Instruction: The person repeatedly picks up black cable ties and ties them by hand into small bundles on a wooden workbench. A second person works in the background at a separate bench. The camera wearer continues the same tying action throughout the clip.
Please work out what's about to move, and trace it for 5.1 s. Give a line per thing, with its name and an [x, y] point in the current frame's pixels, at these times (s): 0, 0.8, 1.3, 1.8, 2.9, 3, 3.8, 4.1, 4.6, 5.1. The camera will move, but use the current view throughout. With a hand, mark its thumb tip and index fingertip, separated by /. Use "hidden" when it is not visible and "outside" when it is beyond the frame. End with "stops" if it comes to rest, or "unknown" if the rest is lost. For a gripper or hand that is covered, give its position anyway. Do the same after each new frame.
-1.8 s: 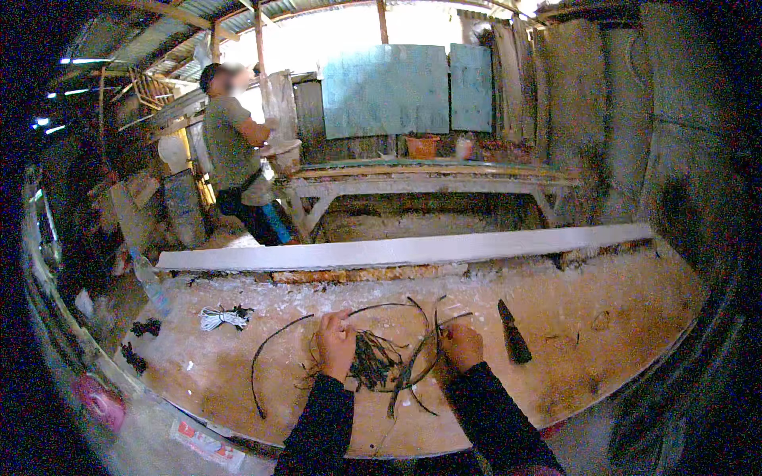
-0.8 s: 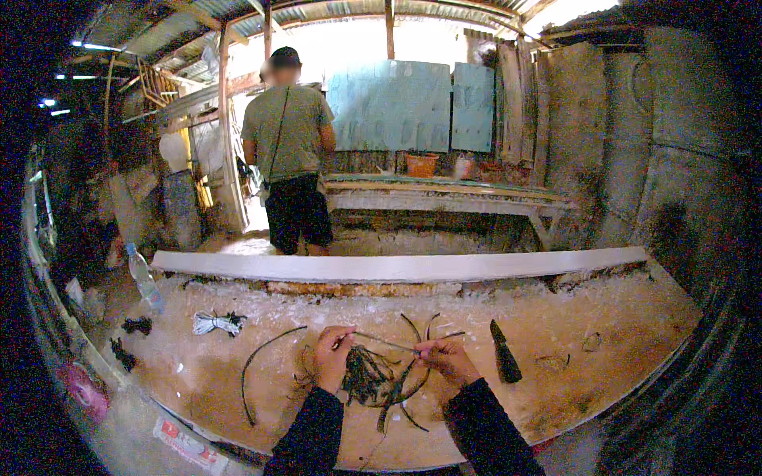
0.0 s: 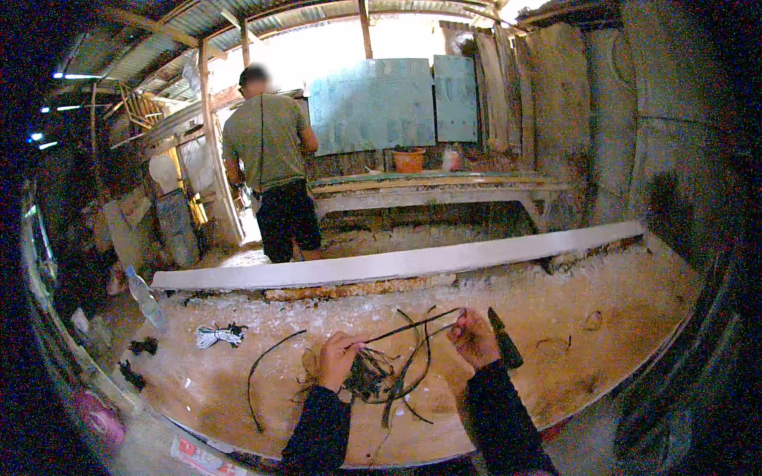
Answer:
black cable tie strand: [411, 326] [390, 309] [400, 322] [394, 319] [362, 331] [362, 331] [357, 343] [352, 337] [351, 339] [356, 331]
left hand: [360, 345]/[362, 339] [369, 345]/[365, 340] [393, 355]/[393, 352] [394, 363]/[395, 354] [374, 345]/[378, 352] [374, 345]/[377, 350] [386, 351]/[389, 352] stops
right hand: [474, 317]/[466, 313] [452, 324]/[452, 316] [401, 357]/[405, 358] [399, 357]/[405, 357] [397, 363]/[393, 356] [397, 363]/[392, 355] [408, 351]/[405, 350] [401, 356]/[398, 352] [400, 359]/[400, 359] [398, 357]/[398, 360]

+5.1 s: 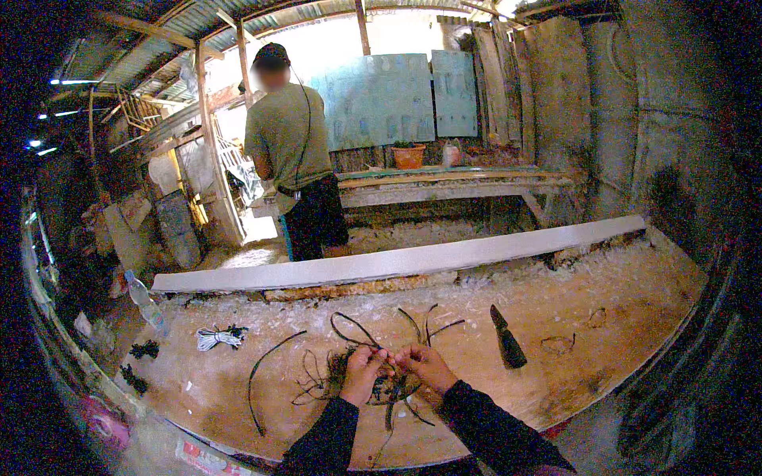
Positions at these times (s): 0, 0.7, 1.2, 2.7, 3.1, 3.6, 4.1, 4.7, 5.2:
black cable tie strand: [356, 332] [404, 334] [418, 334] [397, 357] stops
left hand: [384, 349]/[387, 353] [391, 355]/[382, 349] [389, 357]/[382, 346] [392, 359]/[375, 346] [392, 360]/[385, 352] [390, 360]/[385, 352] [390, 355]/[390, 352] [396, 361]/[393, 351] [396, 361]/[395, 353]

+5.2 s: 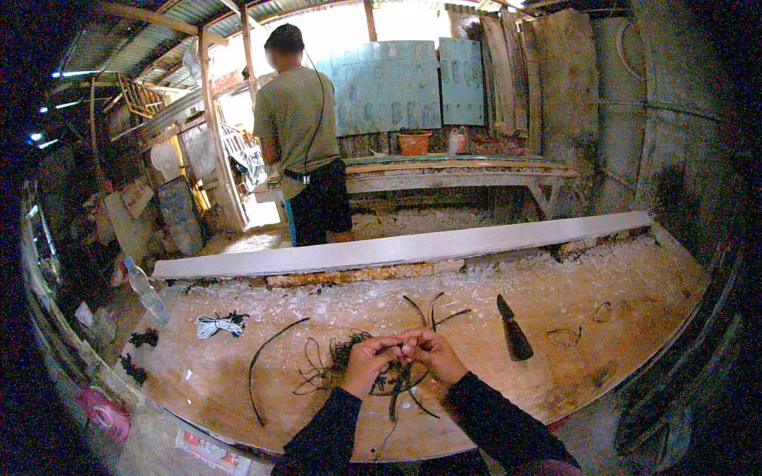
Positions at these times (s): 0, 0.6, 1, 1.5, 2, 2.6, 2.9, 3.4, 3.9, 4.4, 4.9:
black cable tie strand: [400, 343] [397, 340] [391, 344] [416, 332] [395, 330] [397, 330] [426, 342] [389, 339] [389, 342] [425, 351] [390, 334]
left hand: [400, 351]/[400, 342] [393, 345]/[395, 342] [383, 338]/[383, 336] [405, 357]/[403, 339] [373, 339]/[372, 330] [383, 339]/[381, 343] [413, 372]/[408, 371] [364, 332]/[360, 330] [371, 333]/[368, 335] [418, 378]/[415, 372] [365, 332]/[360, 334]
right hand: [405, 348]/[401, 340] [404, 346]/[402, 345] [403, 349]/[408, 343] [421, 331]/[417, 318] [430, 325]/[423, 321] [416, 346]/[419, 334] [433, 330]/[434, 317] [422, 346]/[416, 346] [417, 362]/[415, 359] [437, 325]/[441, 323] [422, 343]/[419, 339]

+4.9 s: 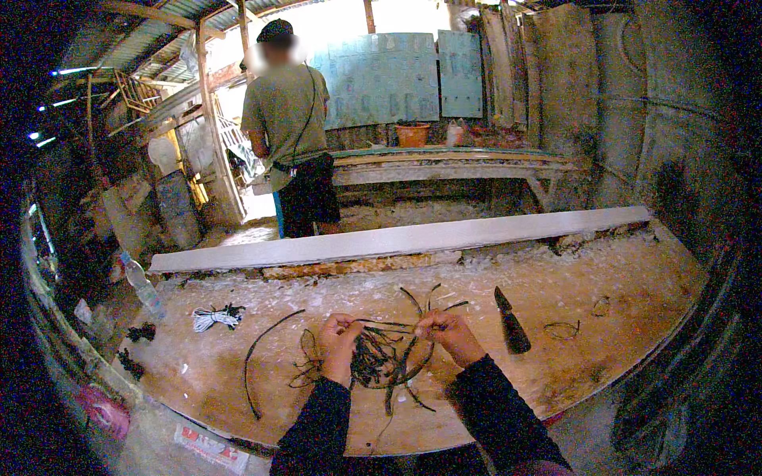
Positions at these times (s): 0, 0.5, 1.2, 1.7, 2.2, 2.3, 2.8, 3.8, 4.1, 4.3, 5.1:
black cable tie strand: [386, 326] [388, 339] [415, 341] [402, 324] [367, 335] [367, 336] [377, 337] [418, 337] [412, 334] [408, 335] [384, 332]
left hand: [361, 324]/[355, 326] [370, 329]/[369, 328] [409, 366]/[407, 365] [382, 333]/[374, 335] [348, 321]/[344, 317] [347, 320]/[344, 317] [358, 321]/[357, 322] [407, 357]/[404, 356] [399, 346]/[397, 349] [396, 345]/[394, 347] [358, 325]/[353, 327]
right hand: [418, 336]/[415, 331] [412, 355]/[412, 351] [424, 326]/[424, 324] [431, 319]/[433, 316] [397, 368]/[386, 367] [396, 369]/[385, 366] [399, 362]/[402, 360] [430, 320]/[427, 312] [425, 324]/[421, 318] [422, 328]/[419, 323] [412, 342]/[411, 342]

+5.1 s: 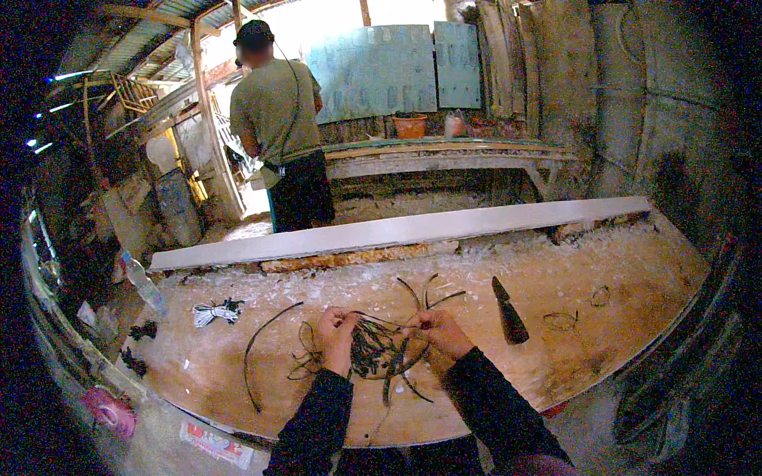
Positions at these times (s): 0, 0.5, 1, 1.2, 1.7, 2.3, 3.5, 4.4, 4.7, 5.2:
black cable tie strand: [381, 322] [370, 335] [402, 324] [400, 320] [395, 322] [413, 321] [385, 324] [401, 322] [374, 325] [373, 334]
left hand: [356, 316]/[350, 319] [353, 317]/[350, 315] [403, 344]/[400, 340] [395, 340]/[391, 340] [385, 329]/[379, 335] [396, 339]/[387, 338] [372, 325]/[370, 324] [382, 332]/[377, 334] [350, 315]/[345, 315] [354, 320]/[355, 315]
right hand: [409, 332]/[409, 333] [396, 360]/[389, 356] [408, 325]/[413, 324] [409, 324]/[417, 322] [415, 326]/[420, 325] [430, 306]/[432, 305] [400, 345]/[406, 342] [423, 317]/[424, 313] [398, 334]/[399, 332] [391, 352]/[389, 349]

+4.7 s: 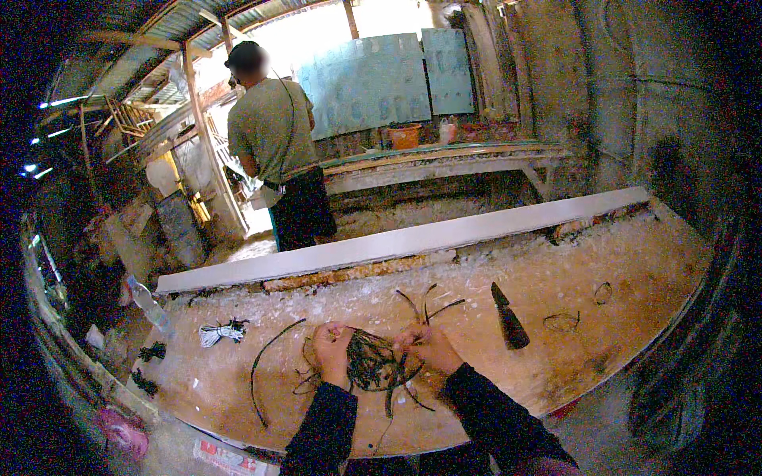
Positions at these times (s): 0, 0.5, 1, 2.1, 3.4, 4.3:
black cable tie strand: [375, 338] [373, 347] [412, 338] [374, 337] [421, 339] [413, 339]
left hand: [351, 330]/[346, 330] [355, 334]/[356, 329] [400, 360]/[399, 362] [350, 327]/[346, 326] [418, 374]/[416, 376] [405, 359]/[400, 362]
right hand: [398, 346]/[399, 344] [390, 364]/[388, 361] [424, 323]/[430, 323] [402, 355]/[397, 355] [429, 319]/[430, 312] [424, 325]/[424, 323]

